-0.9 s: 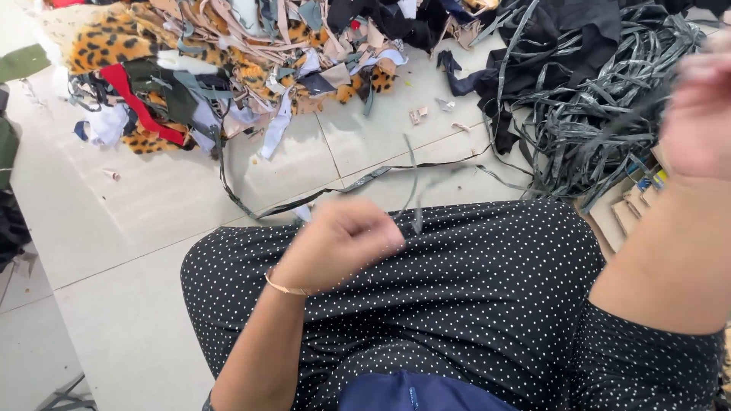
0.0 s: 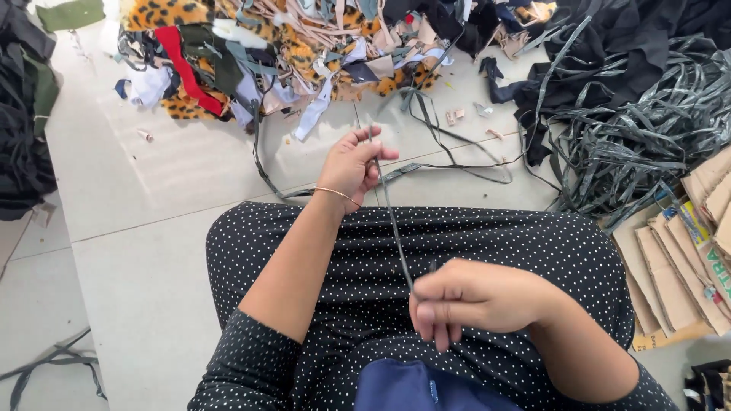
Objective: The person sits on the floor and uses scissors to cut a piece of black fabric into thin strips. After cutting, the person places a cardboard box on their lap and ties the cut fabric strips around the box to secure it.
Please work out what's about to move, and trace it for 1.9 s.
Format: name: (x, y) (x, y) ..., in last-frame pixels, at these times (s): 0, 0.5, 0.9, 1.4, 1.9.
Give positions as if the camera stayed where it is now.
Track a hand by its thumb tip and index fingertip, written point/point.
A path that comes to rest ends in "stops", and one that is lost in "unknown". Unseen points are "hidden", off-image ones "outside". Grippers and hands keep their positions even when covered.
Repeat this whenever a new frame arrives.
thin grey plastic tying strip: (391, 217) (449, 154) (437, 228) (474, 144) (383, 128)
left hand: (374, 143)/(375, 132) (385, 217)/(385, 212) (389, 228)/(383, 218) (385, 236)/(386, 239) (388, 239)/(386, 229)
right hand: (423, 308)/(430, 326) (469, 141)/(477, 144) (445, 225)/(445, 216) (485, 146)/(484, 136) (398, 41)/(398, 34)

